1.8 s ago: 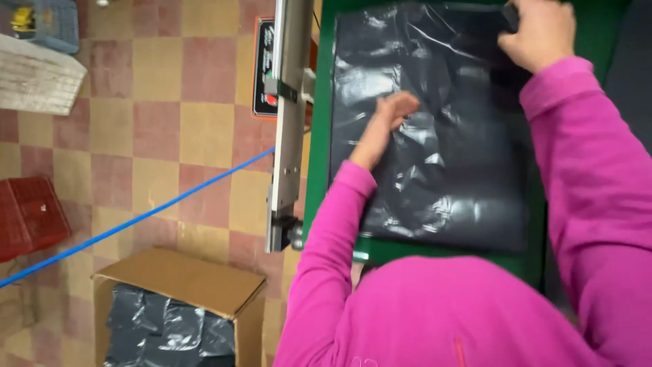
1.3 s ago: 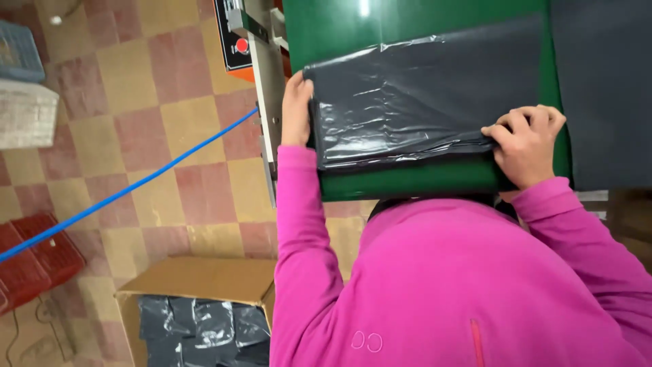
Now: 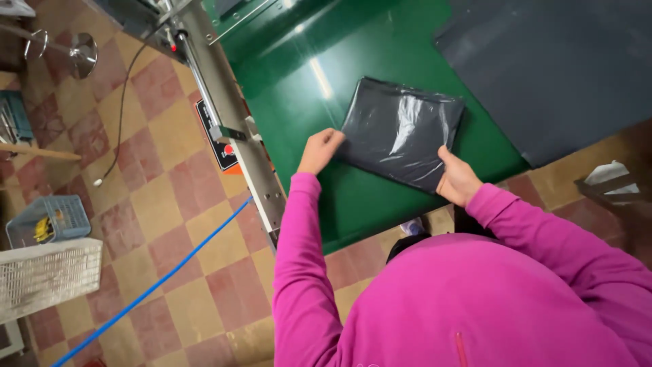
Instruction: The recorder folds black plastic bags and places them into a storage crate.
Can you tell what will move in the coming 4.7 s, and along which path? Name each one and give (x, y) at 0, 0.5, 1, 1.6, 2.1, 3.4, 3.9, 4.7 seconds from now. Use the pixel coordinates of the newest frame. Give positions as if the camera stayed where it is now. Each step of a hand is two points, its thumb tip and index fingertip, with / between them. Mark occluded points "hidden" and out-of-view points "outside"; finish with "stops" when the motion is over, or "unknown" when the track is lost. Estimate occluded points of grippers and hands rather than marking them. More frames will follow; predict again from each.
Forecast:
black plastic bag: (401, 131) (352, 119) (352, 119) (352, 119) (352, 119) (352, 119) (352, 119) (418, 86)
black plastic bag: (550, 66) (550, 66) outside outside outside (604, 23) (628, 9) (420, 72)
left hand: (335, 131)/(341, 142) (422, 33)/(404, 7) (428, 2)/outside outside (382, 2)/(421, 0) outside/(539, 10) outside (379, 58)/(358, 55)
right hand: (440, 147)/(419, 149) (499, 42)/(489, 41) outside outside outside (645, 71)/(629, 72) outside/(642, 45) (453, 96)/(458, 72)

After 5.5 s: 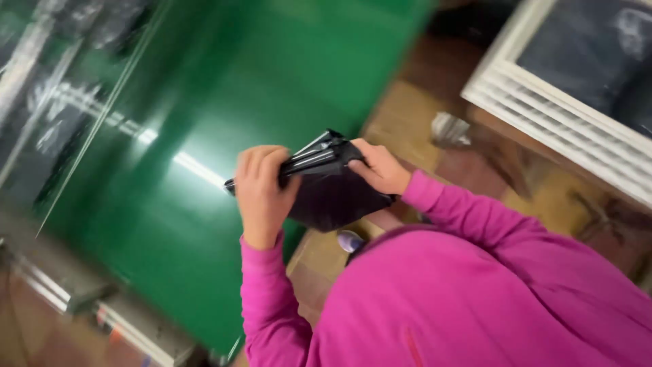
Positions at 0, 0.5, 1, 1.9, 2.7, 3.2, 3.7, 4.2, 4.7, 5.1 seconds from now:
black plastic bag: (321, 186) (560, 55) hidden hidden hidden hidden hidden hidden hidden hidden
black plastic bag: (326, 178) (559, 49) (534, 20) (565, 107) hidden hidden hidden hidden hidden hidden
black plastic bag: hidden hidden hidden hidden (117, 292) (177, 294) (145, 263) (114, 253) (102, 268) (139, 248)
black plastic bag: hidden hidden hidden hidden (214, 155) (296, 162) (253, 129) (310, 141) stops
left hand: (296, 174)/(288, 155) (507, 97)/(506, 76) (521, 108)/(519, 80) (375, 216)/(362, 200) (232, 345)/(244, 329) (233, 347)/(243, 332) (48, 280)/(70, 269) (161, 331)/(150, 346) (179, 343)/(166, 350) (177, 242)/(150, 233)
right hand: (351, 164)/(346, 148) (591, 62)/(601, 42) outside (438, 110)/(426, 79) (333, 186)/(332, 180) (346, 184)/(343, 167) (231, 80)/(220, 86) (228, 222)/(229, 219) (256, 218)/(262, 204) (154, 153)/(123, 132)

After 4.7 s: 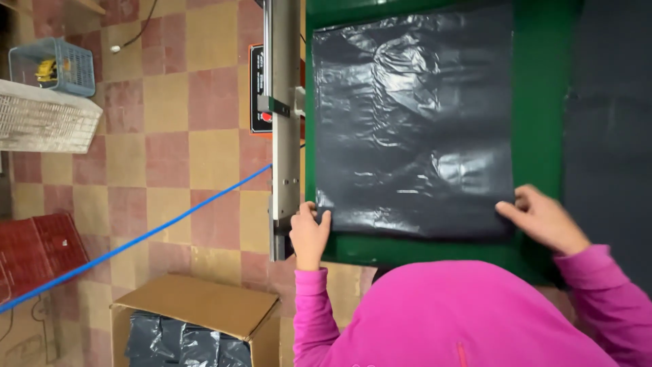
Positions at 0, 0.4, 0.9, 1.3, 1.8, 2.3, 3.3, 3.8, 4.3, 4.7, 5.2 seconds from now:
black plastic bag: (413, 127) (415, 132) (436, 155) (438, 181) (465, 203) (451, 171) (359, 184) stops
black plastic bag: (611, 133) (611, 133) (611, 133) (611, 133) (611, 133) (611, 133) (572, 134) (583, 113) (548, 146) (585, 165) (560, 203)
left hand: (328, 212)/(312, 204) (424, 149)/(418, 118) (312, 97)/(358, 98) (351, 182)/(336, 162) (420, 262)/(420, 251) (399, 149)/(378, 152) (503, 98)/(502, 72) (496, 10)/outside (524, 42)/(514, 11) (438, 107)/(474, 105) (498, 243)/(491, 215)
right hand: (502, 206)/(509, 197) (478, 46)/outside (515, 128)/(516, 128) (505, 227)/(499, 221) (427, 267)/(418, 243) (488, 199)/(462, 196) (629, 81)/(639, 41) unknown

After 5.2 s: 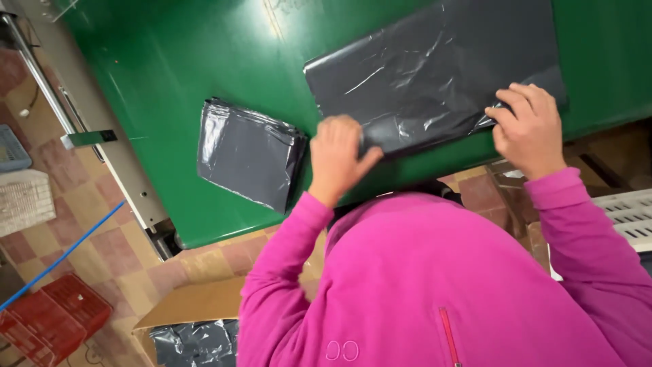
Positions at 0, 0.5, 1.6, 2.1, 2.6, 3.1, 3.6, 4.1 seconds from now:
black plastic bag: (251, 155) (251, 155) (251, 155) (303, 132) (372, 180) outside outside hidden
black plastic bag: (438, 82) (465, 96) (336, 100) (323, 102) (382, 146) outside outside outside
left hand: (379, 151)/(359, 127) (451, 82)/(438, 100) (241, 144)/(227, 141) (261, 109)/(239, 100) (327, 186)/(328, 185) (535, 243)/(562, 230) (578, 291)/(625, 286) (562, 271)/(601, 254)
right hand: (499, 121)/(492, 112) (455, 171)/(440, 156) (368, 151)/(370, 125) (321, 131)/(342, 86) (422, 164)/(426, 135) outside outside (646, 231)/outside

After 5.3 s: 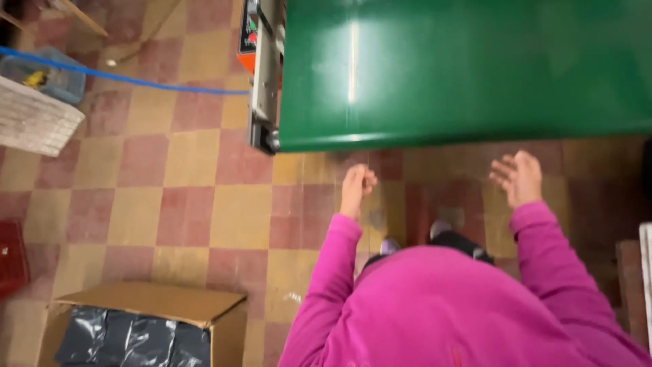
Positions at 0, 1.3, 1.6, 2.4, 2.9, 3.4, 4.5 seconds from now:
black plastic bag: hidden (359, 57) (370, 40) (397, 65) (398, 62) (415, 75) (419, 111)
black plastic bag: hidden (529, 64) (543, 5) stops
left hand: (361, 168)/(367, 168) (323, 60)/(331, 55) (315, 29)/(300, 23) (327, 26)/(319, 34) (336, 4)/outside (329, 26)/(364, 36) (365, 154)/(366, 149)
right hand: (521, 154)/(520, 151) (581, 33)/(557, 24) (440, 74)/(419, 87) (462, 12)/(464, 16) (434, 7)/outside (470, 31)/(476, 29) (387, 158)/(384, 133)

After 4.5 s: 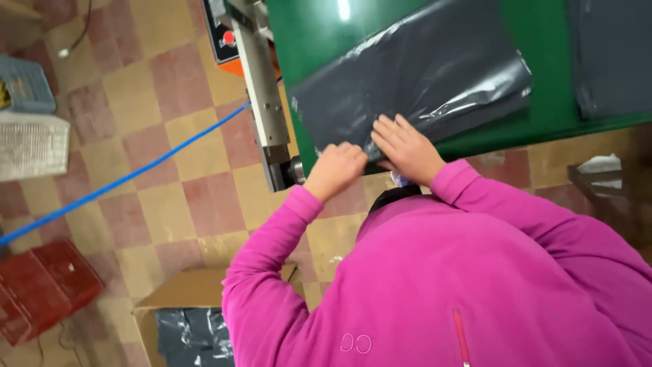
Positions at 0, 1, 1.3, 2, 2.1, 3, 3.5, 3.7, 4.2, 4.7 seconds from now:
black plastic bag: (413, 87) (344, 26) stops
black plastic bag: (614, 56) (614, 56) outside outside outside outside outside outside outside outside
left hand: (358, 160)/(358, 155) outside outside outside outside outside outside (484, 14)/outside outside outside
right hand: (386, 160)/(375, 134) outside outside outside outside outside outside outside (560, 75)/(557, 50) outside/(645, 15)

